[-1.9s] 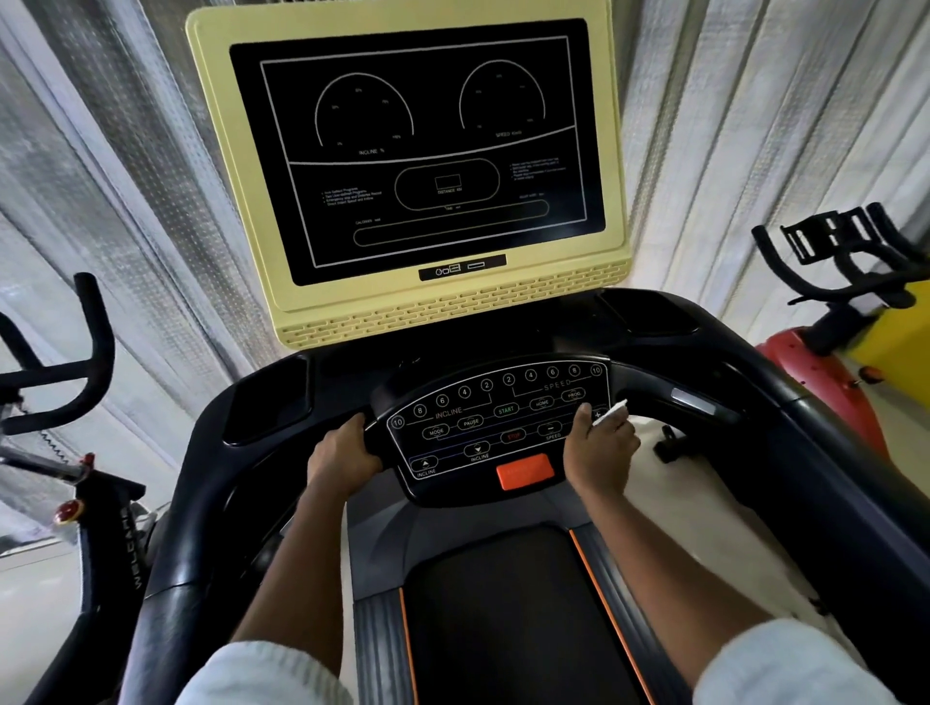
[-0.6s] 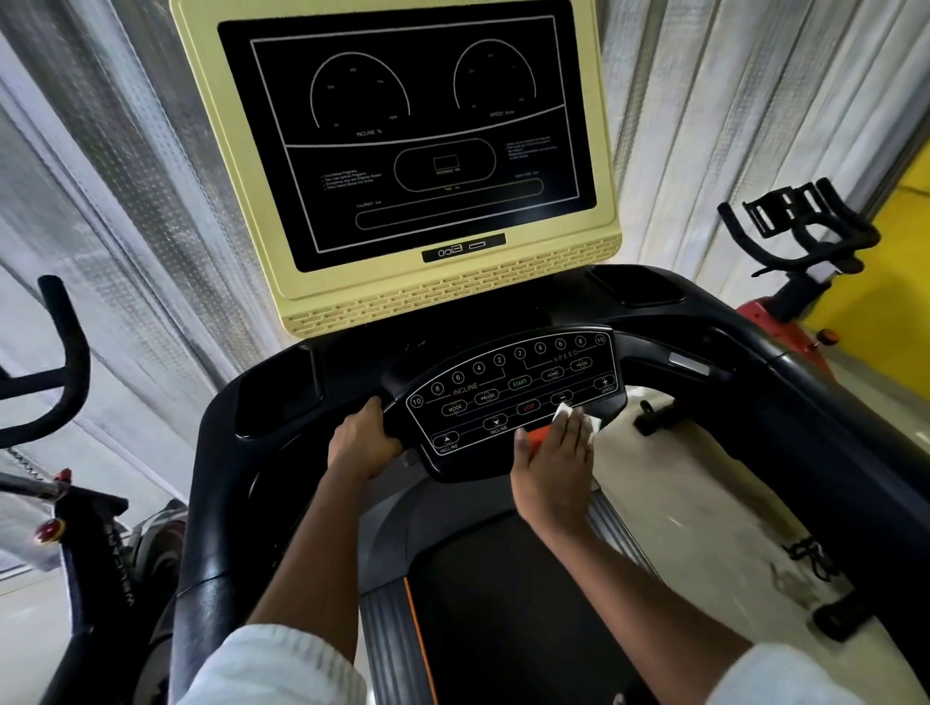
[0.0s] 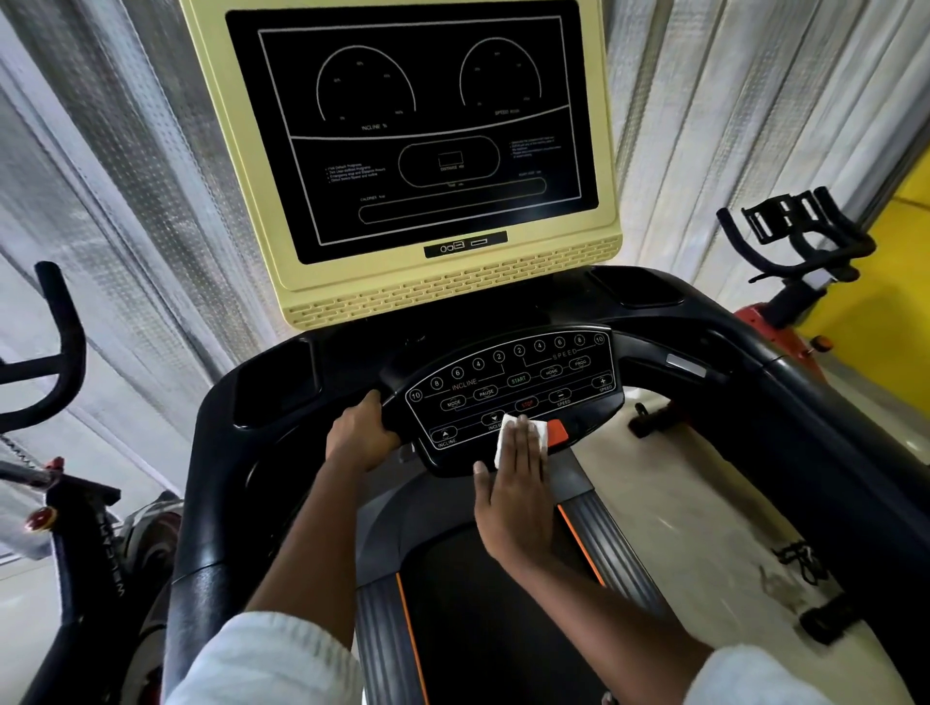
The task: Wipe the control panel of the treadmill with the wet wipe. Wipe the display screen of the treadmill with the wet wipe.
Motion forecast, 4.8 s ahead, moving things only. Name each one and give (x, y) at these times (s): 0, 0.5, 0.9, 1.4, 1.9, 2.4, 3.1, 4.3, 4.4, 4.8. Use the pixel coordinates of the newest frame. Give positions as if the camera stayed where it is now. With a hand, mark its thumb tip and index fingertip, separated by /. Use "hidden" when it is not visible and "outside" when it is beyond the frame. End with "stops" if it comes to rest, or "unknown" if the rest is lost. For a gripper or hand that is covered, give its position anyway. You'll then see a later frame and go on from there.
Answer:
white wet wipe: (522, 440) (450, 459) (440, 445) (537, 444) (580, 417) (535, 424) (484, 379) (413, 315) (389, 293) (320, 222)
left hand: (399, 436)/(380, 418) (399, 438)/(381, 417) (398, 440)/(381, 417) (394, 440)/(379, 417) (395, 436)/(381, 417) (398, 436)/(381, 416) (411, 429)/(384, 395) (394, 322)/(385, 320) (362, 299)/(365, 298) (295, 230)/(288, 226)
right hand: (478, 462)/(513, 422) (420, 496)/(438, 444) (429, 485)/(425, 435) (490, 458)/(539, 434) (534, 421)/(576, 407) (498, 439)/(527, 409) (465, 407)/(467, 377) (405, 286)/(415, 284) (387, 264)/(394, 259) (322, 256)/(305, 214)

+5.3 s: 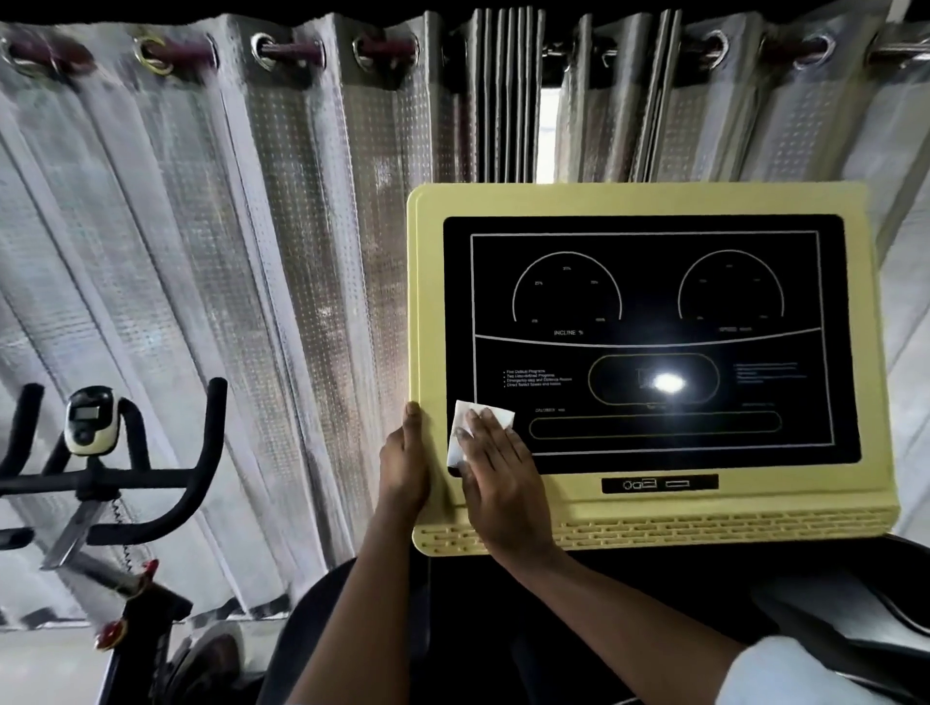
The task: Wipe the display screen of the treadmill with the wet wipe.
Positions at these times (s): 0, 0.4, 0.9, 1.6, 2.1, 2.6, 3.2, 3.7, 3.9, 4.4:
white wet wipe: (478, 433) (475, 440) (491, 433) (511, 424) (506, 452) (497, 432) (560, 451) (575, 442) (616, 440) (621, 438)
left hand: (412, 403)/(441, 434) (409, 403)/(421, 439) (411, 407)/(431, 451) (407, 409)/(423, 434) (411, 412)/(433, 453) (409, 419)/(432, 450) (419, 420)/(426, 449) stops
right hand: (470, 460)/(465, 426) (463, 475)/(460, 428) (468, 471)/(482, 419) (489, 458)/(509, 411) (483, 492)/(496, 439) (483, 465)/(486, 415) (532, 484)/(556, 436) (551, 476)/(568, 427) (582, 463)/(612, 425) (595, 465)/(618, 425)

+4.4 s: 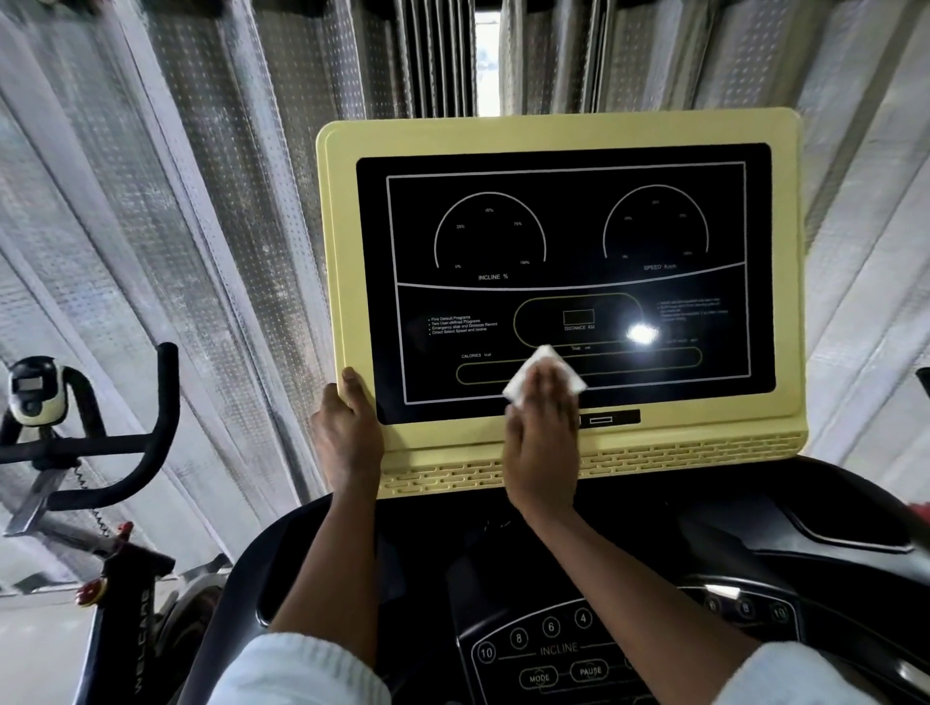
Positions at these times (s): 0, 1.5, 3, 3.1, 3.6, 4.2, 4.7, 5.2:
white wet wipe: (545, 379) (640, 380) (650, 369) (699, 368) (711, 360) (729, 373) (680, 384) (747, 387)
right hand: (520, 406)/(543, 367) (613, 396)/(648, 365) (625, 393)/(647, 353) (673, 381)/(704, 356) (686, 377)/(714, 345) (699, 383)/(735, 360) (653, 411)/(678, 374) (713, 392)/(754, 373)

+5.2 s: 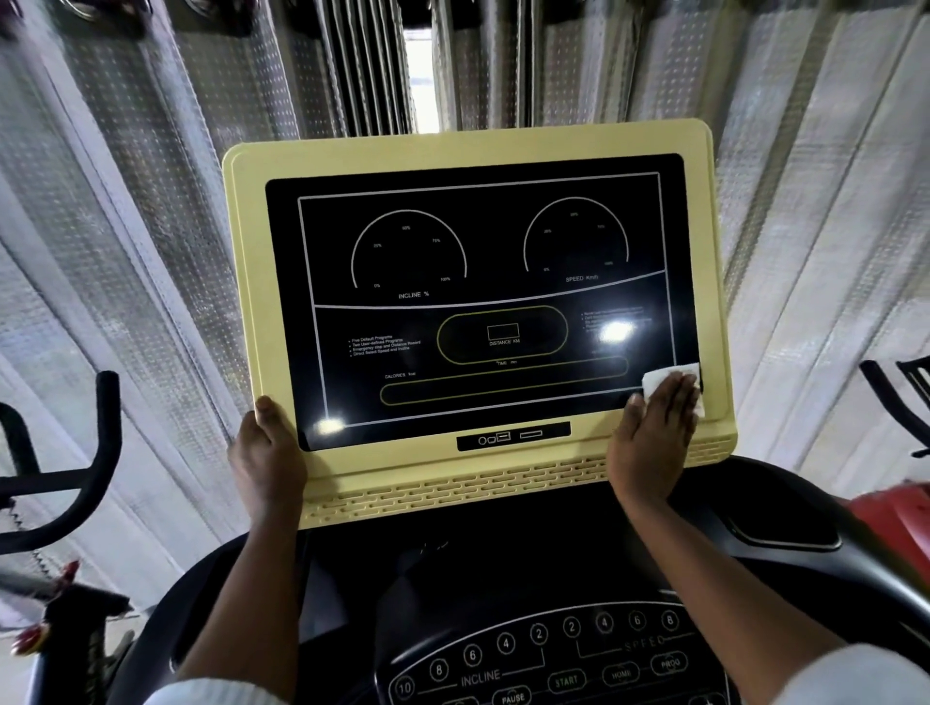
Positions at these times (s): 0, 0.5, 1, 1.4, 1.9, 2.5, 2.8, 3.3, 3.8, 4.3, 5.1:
white wet wipe: (673, 394) (681, 379) (686, 351) (673, 340) (667, 325) (594, 349) (630, 331) (584, 331) (516, 349) (459, 374) (401, 393)
right hand: (640, 401)/(680, 380) (650, 381)/(688, 366) (651, 351)/(693, 338) (641, 343)/(680, 327) (640, 327)/(677, 311) (565, 365)/(602, 334) (603, 338)/(638, 316) (550, 348)/(589, 319) (485, 377)/(518, 336) (437, 415)/(452, 364) (387, 433)/(394, 379)

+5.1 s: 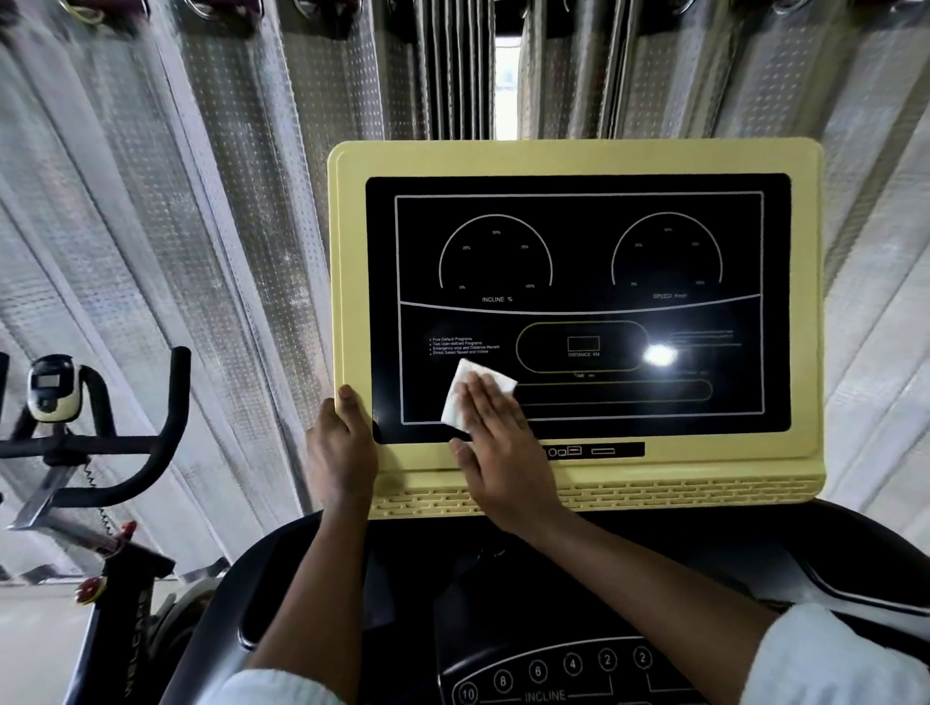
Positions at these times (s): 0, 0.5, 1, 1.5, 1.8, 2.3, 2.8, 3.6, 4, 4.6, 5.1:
white wet wipe: (478, 395) (453, 377) (454, 329) (400, 357) (420, 295) (406, 317) (388, 324) (440, 328) (467, 319) (542, 293) (537, 330)
right hand: (461, 434)/(472, 381) (439, 413)/(448, 361) (435, 367)/(449, 318) (385, 394)/(393, 342) (402, 330)/(416, 283) (388, 352)/(403, 304) (375, 358)/(379, 307) (426, 363)/(434, 314) (456, 353)/(461, 305) (516, 324)/(540, 281) (515, 368)/(529, 318)

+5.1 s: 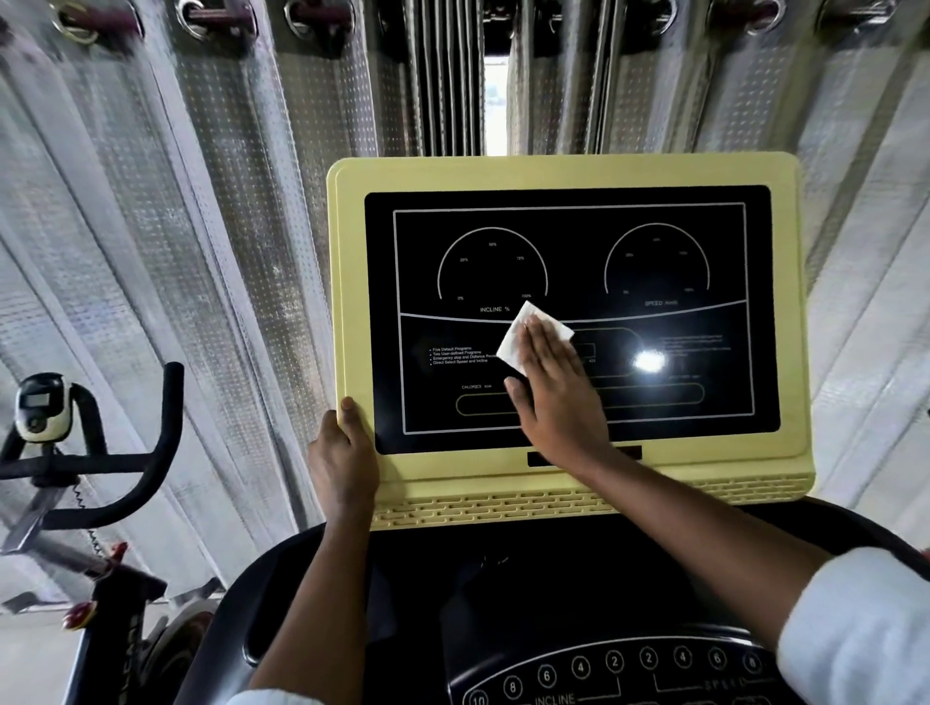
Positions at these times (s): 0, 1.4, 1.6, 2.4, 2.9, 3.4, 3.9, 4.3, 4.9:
white wet wipe: (535, 339) (641, 295) (632, 326) (694, 318) (685, 338) (710, 335) (728, 330) (740, 305) (755, 236)
left hand: (341, 400)/(356, 430) (339, 401)/(357, 428) (340, 402)/(358, 429) (340, 402)/(355, 429) (342, 401)/(356, 432) (341, 402)/(357, 433) (339, 401)/(357, 431) (339, 392)/(354, 418) (338, 316)/(358, 359)
right hand: (514, 376)/(527, 327) (609, 316)/(642, 280) (599, 346)/(638, 315) (662, 331)/(696, 306) (656, 350)/(694, 325) (675, 343)/(715, 322) (692, 341)/(735, 318) (704, 310)/(743, 291) (730, 245)/(766, 227)

